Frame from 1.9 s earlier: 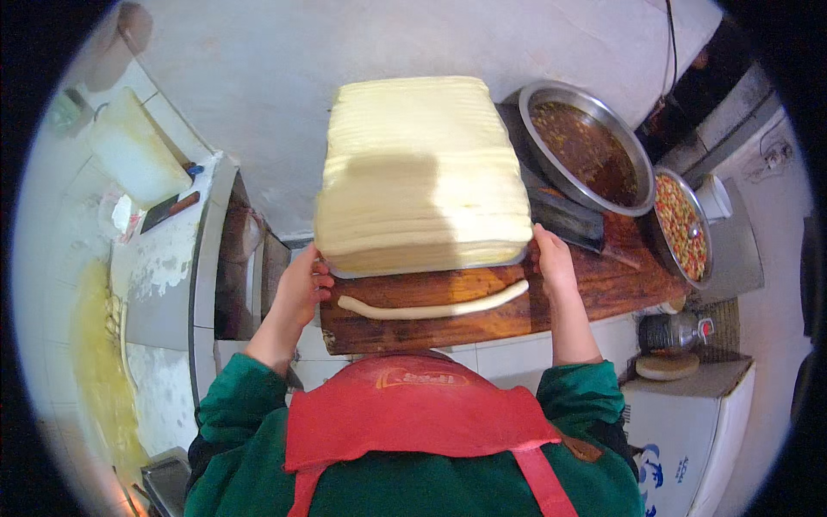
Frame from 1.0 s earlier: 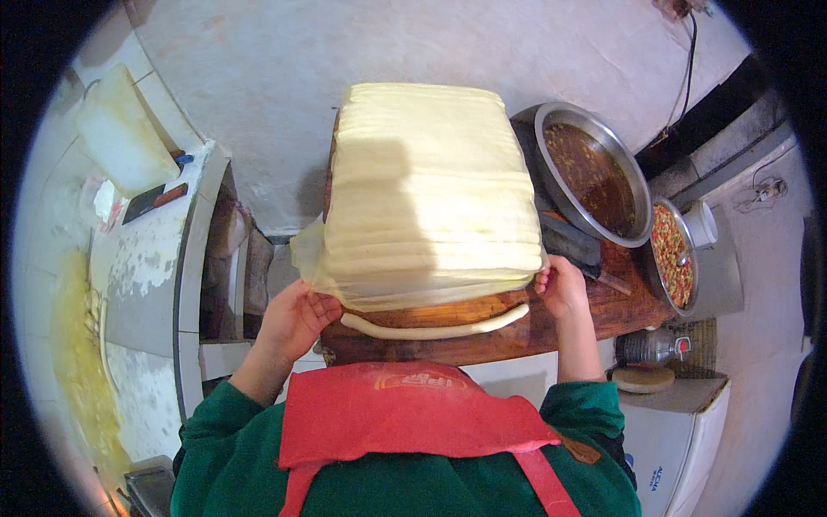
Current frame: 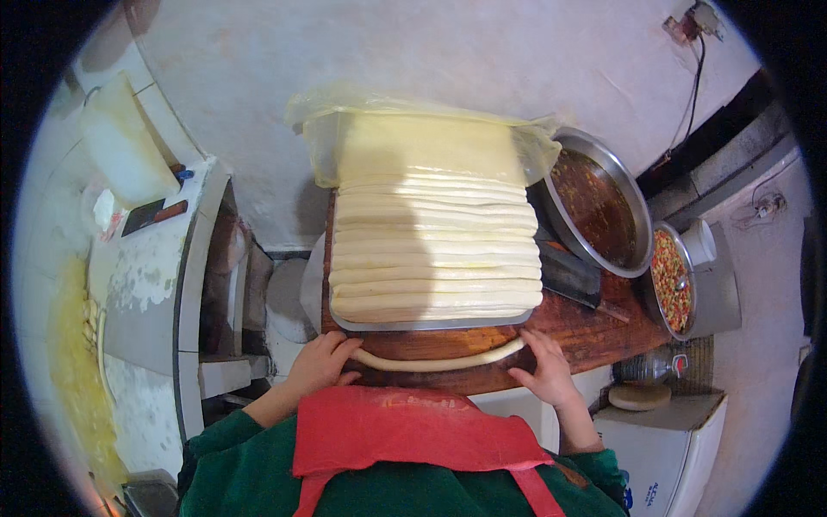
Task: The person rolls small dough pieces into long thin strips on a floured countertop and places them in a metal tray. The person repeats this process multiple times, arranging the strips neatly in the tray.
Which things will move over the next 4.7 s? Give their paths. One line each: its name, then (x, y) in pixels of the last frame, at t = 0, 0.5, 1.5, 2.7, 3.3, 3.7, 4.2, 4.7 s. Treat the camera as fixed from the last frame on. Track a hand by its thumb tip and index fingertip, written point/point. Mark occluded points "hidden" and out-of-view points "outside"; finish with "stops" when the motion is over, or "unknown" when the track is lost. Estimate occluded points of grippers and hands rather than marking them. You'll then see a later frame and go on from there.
thin translucent plastic film: (426, 136) (426, 136) (423, 138) (433, 239) (429, 212) stops
long dough strip: (435, 364) (442, 184) hidden hidden hidden hidden hidden hidden
left hand: (351, 375)/(354, 348) (343, 182)/(343, 165) (375, 191)/(375, 164) (382, 368)/(395, 344) (321, 226)/(339, 227) (333, 199)/(351, 203) (315, 203)/(317, 195) (295, 290)/(296, 285)
right hand: (522, 358)/(530, 345) (565, 221)/(564, 205) (505, 122)/(503, 117) (462, 346)/(453, 325) (533, 245)/(520, 240) (524, 234)/(522, 230) (540, 248)/(548, 234) (561, 286)/(560, 281)

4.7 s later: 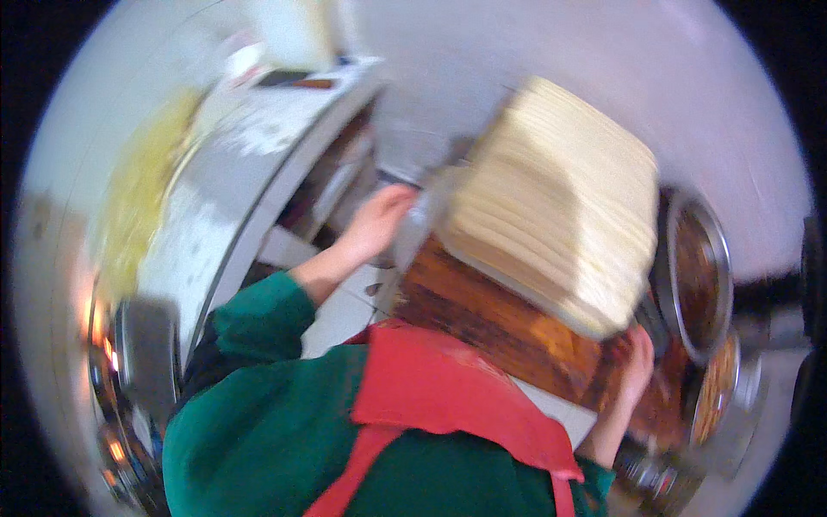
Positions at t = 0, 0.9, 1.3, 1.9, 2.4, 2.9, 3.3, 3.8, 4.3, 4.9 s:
long dough strip: (177, 174) (177, 174) (177, 174) (181, 176) (197, 203) (213, 219) (218, 227) (208, 212) (201, 213) (136, 339)
left hand: (414, 199)/(415, 197) (229, 266)/(221, 252) (206, 364)/(196, 367) (175, 253)/(168, 260) (190, 265)/(185, 260) (242, 252)/(229, 227) (228, 277)/(205, 262) (218, 274)/(198, 261) (211, 252)/(195, 247) (155, 383)/(163, 386)
right hand: (637, 328)/(637, 325) (514, 132)/(545, 124) (277, 147)/(280, 134) (224, 146)/(224, 135) (243, 153)/(247, 152) (237, 221)/(224, 208) (262, 182)/(254, 166) (229, 198)/(224, 185) (266, 173)/(254, 158) (159, 252)/(160, 252)

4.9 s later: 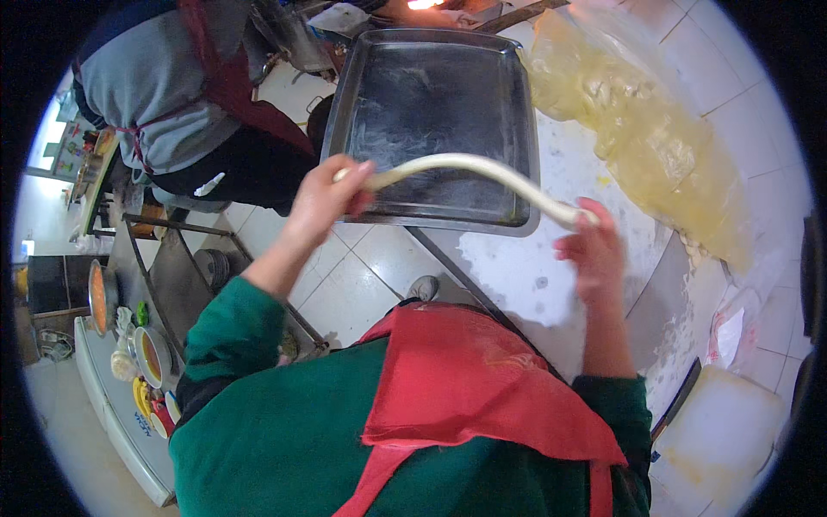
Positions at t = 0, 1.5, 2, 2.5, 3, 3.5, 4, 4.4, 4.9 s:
shallow dark metal tray: (432, 127) (428, 134) (431, 137) (428, 141) (442, 139) (451, 144) (434, 133) (426, 131) (433, 138)
long dough strip: (465, 162) (424, 224) (422, 225) (403, 227) (445, 229) (504, 249) stops
yellow plastic sheet: (640, 136) (640, 136) (640, 136) (640, 136) (640, 136) (640, 136) (646, 152) (650, 152) (638, 136)
left hand: (381, 166)/(377, 175) (383, 249)/(392, 222) (381, 243)/(386, 218) (409, 257)/(410, 228) (397, 250)/(404, 213) (480, 260)/(491, 237) (462, 252)/(468, 226) (455, 243)/(458, 218) (465, 239)/(469, 216)
right hand: (593, 231)/(590, 215) (496, 247)/(494, 226) (495, 219)/(483, 214) (484, 257)/(482, 233) (552, 257)/(562, 232) (651, 301)/(652, 300) (720, 201)/(719, 204) (728, 223)/(722, 218) (693, 220)/(697, 224)

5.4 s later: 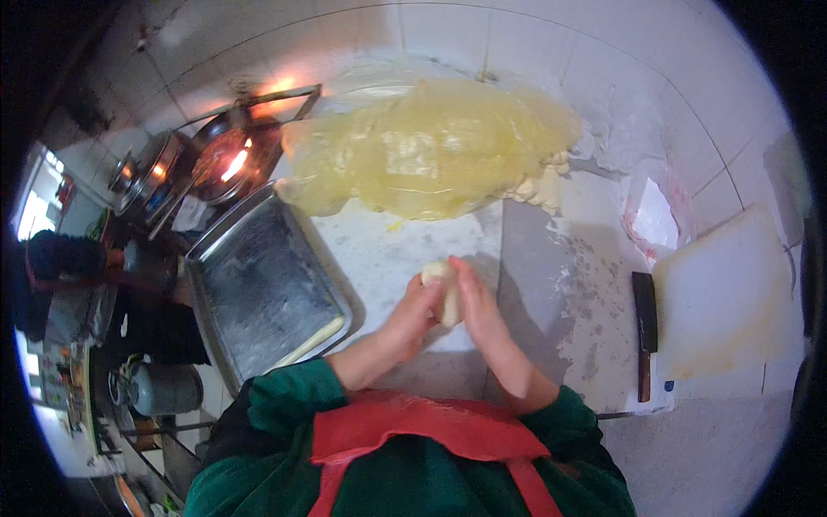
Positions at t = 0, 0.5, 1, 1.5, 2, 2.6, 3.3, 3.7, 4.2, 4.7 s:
pale dough piece: (451, 297) (504, 326) (520, 324) (533, 322) (532, 284) (506, 346) (479, 325) (478, 326) (475, 333) (464, 339)
pale dough piece: (435, 282) (452, 290) (440, 256) stops
left hand: (427, 282)/(431, 276) (440, 264)/(446, 259) (474, 347)/(508, 311) (411, 360)/(413, 334) (410, 349)/(414, 335) (446, 378)/(449, 359) (420, 321)/(414, 285) (420, 316)/(418, 284) (461, 360)/(465, 318) (408, 367)/(412, 321)
right hand: (478, 265)/(468, 257) (540, 279)/(510, 281) (538, 327)/(546, 311) (529, 323)/(543, 301) (520, 307)/(538, 287) (550, 293)/(543, 291) (525, 322)/(544, 296) (519, 309)/(535, 292) (459, 354)/(471, 319) (473, 339)/(488, 308)

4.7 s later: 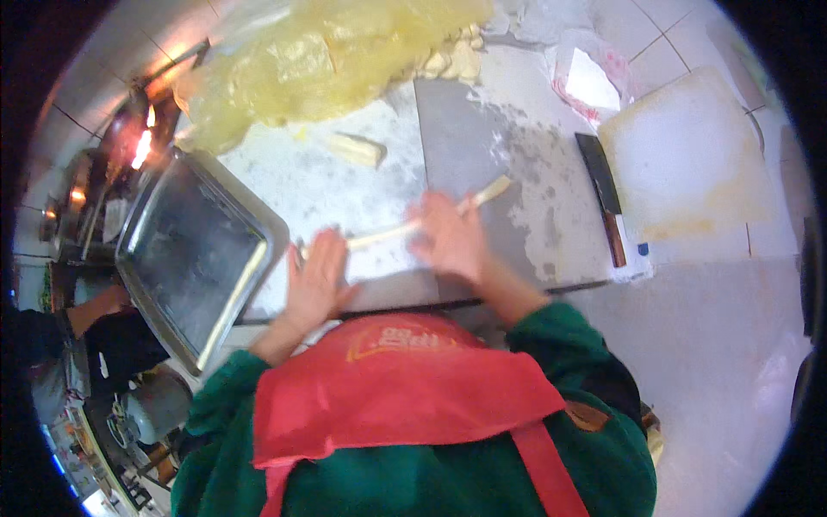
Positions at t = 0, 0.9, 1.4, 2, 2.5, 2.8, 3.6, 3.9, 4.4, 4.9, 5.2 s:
pale dough piece: (403, 230) (401, 196) (413, 230) (200, 291) (226, 305) (222, 310) (211, 310) stops
pale dough piece: (357, 149) (357, 149) (357, 149) (357, 149) (357, 149) (357, 149) (438, 138) (478, 233) (472, 199) (465, 164) (438, 183)
left hand: (355, 279)/(346, 228) (350, 254)/(337, 210) (364, 273)/(356, 246) (188, 334)/(195, 334) (224, 350)/(212, 336) (261, 332)/(228, 306) (304, 267)/(277, 237) (302, 271)/(275, 243) (298, 262)/(270, 235) (326, 264)/(315, 235) (389, 250)/(378, 209)
right hand: (414, 229)/(422, 193) (471, 194)/(480, 167) (494, 236)/(496, 209) (290, 193)/(293, 186) (265, 232)/(263, 233) (255, 271)/(254, 270) (435, 167)/(428, 140) (477, 222)/(484, 190) (471, 190)/(477, 166) (455, 193)/(469, 164) (418, 189)/(425, 176)

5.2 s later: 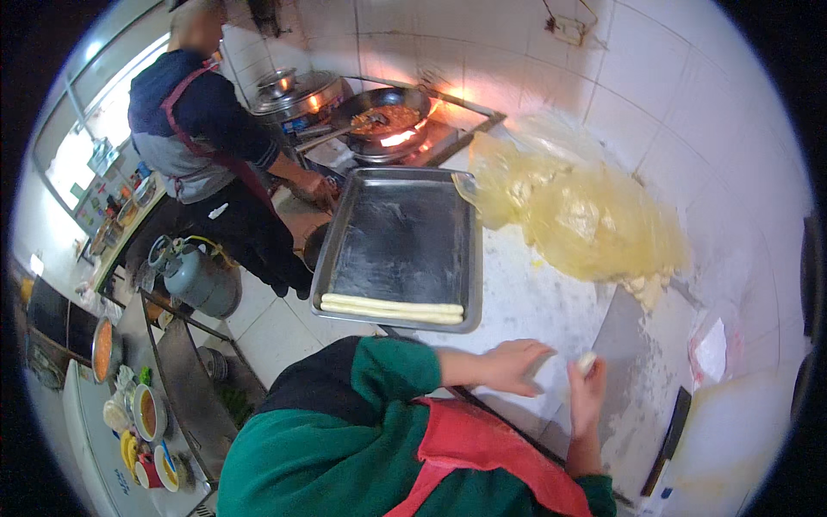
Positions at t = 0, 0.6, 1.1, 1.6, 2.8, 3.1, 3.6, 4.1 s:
pale dough piece: (587, 363) (564, 380) (570, 369) (560, 366) (545, 370) (553, 364) (538, 393) (428, 273)
left hand: (540, 382)/(552, 352) (538, 366)/(543, 349) (542, 351)/(560, 324) (514, 337)/(530, 310) (473, 378)/(497, 347) (492, 367)/(511, 332) (482, 380)/(492, 363) (377, 270)/(378, 268)
right hand: (575, 359)/(582, 353) (596, 375)/(609, 369) (596, 376)/(618, 362) (589, 371)/(607, 364) (536, 381)/(553, 362) (589, 397)/(609, 385) (572, 439)/(588, 425) (522, 303)/(526, 295)

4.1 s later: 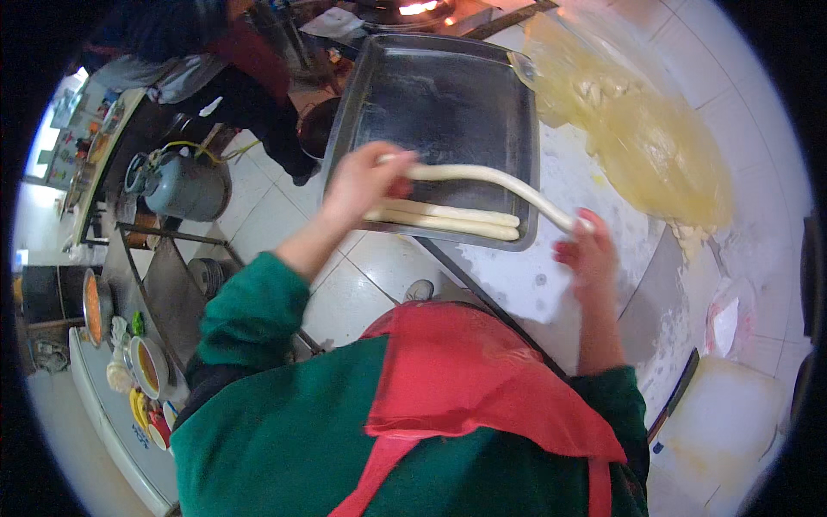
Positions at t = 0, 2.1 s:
pale dough piece: (485, 174) (404, 202)
left hand: (411, 163)/(409, 160) (468, 258)/(486, 208)
right hand: (583, 226)/(584, 215) (664, 288)/(658, 287)

